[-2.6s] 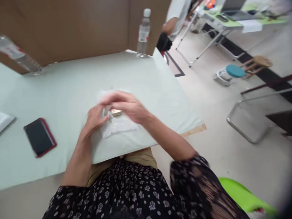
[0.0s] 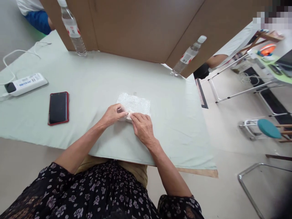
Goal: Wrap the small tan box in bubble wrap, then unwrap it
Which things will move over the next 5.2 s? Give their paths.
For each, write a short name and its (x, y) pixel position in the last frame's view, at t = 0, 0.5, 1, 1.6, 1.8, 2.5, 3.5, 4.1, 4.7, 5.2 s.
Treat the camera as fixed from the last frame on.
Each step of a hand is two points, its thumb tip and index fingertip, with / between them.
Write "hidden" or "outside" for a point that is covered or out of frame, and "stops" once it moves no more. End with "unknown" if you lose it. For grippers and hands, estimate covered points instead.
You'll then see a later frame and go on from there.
bubble wrap sheet: (134, 108) (132, 107) (134, 107) (139, 111) (140, 111) (136, 106) (135, 110) (138, 112) (136, 110) (132, 109)
left hand: (128, 113)/(123, 113) (121, 111)/(114, 109) (123, 112)/(119, 112) (131, 116)/(133, 117) (132, 117)/(134, 116) (133, 118)/(133, 120) (129, 119)/(131, 112) (133, 123)/(132, 114) (126, 113)/(123, 114) (121, 114)/(119, 115)
right hand: (133, 121)/(128, 116) (130, 120)/(127, 116) (130, 120)/(127, 117) (143, 121)/(141, 117) (146, 122)/(150, 117) (135, 116)/(139, 105) (137, 124)/(138, 108) (142, 118)/(149, 112) (135, 120)/(132, 118) (131, 120)/(130, 117)

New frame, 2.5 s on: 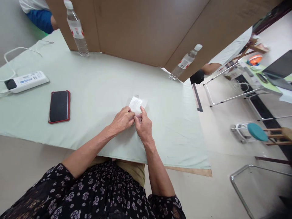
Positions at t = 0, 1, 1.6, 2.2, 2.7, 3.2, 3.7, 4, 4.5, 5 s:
left hand: (133, 118)/(133, 120) (129, 119)/(131, 113) (133, 124)/(132, 115) (127, 113)/(124, 114) (122, 114)/(120, 115) (131, 118)/(134, 119) (133, 120)/(135, 118) (134, 121)/(136, 118) (135, 120)/(136, 118) (132, 121)/(135, 114)
right hand: (136, 117)/(140, 106) (137, 124)/(139, 109) (142, 119)/(148, 113) (135, 121)/(133, 119) (131, 120)/(130, 118) (141, 121)/(139, 119) (142, 118)/(149, 115) (143, 119)/(146, 113) (138, 116)/(136, 116) (137, 122)/(132, 117)

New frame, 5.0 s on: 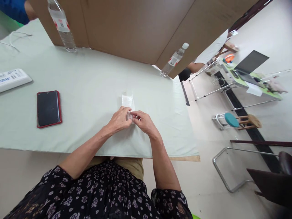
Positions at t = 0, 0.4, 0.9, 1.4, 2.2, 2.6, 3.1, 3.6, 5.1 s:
small tan box: (132, 117) (131, 116) (131, 115) (130, 115) (131, 120) (130, 117) (127, 119) (126, 118) (123, 111)
bubble wrap sheet: (128, 105) (129, 108) (129, 108) (129, 108) (131, 120) (130, 116) (127, 116) (126, 117) (123, 111)
left hand: (129, 119)/(132, 112) (130, 116)/(129, 117) (130, 117)/(131, 113) (130, 118)/(131, 114) (127, 119)/(128, 116) (130, 120)/(129, 114) (128, 116)/(130, 111) (128, 116)/(131, 109) (123, 105)/(124, 105)
right hand: (134, 119)/(129, 114) (137, 116)/(133, 112) (135, 110)/(131, 110) (128, 103)/(128, 103) (134, 123)/(129, 116) (134, 111)/(134, 116) (129, 118)/(130, 118) (131, 112)/(130, 115) (125, 114)/(124, 110)

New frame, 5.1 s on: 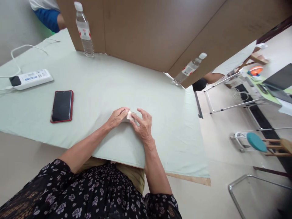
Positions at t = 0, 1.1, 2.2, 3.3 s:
left hand: (130, 111)/(130, 111) (128, 115)/(131, 113) (125, 116)/(127, 109) (126, 119)/(129, 107)
right hand: (130, 119)/(130, 115) (136, 117)/(141, 109) (132, 117)/(129, 115) (159, 111)/(160, 105)

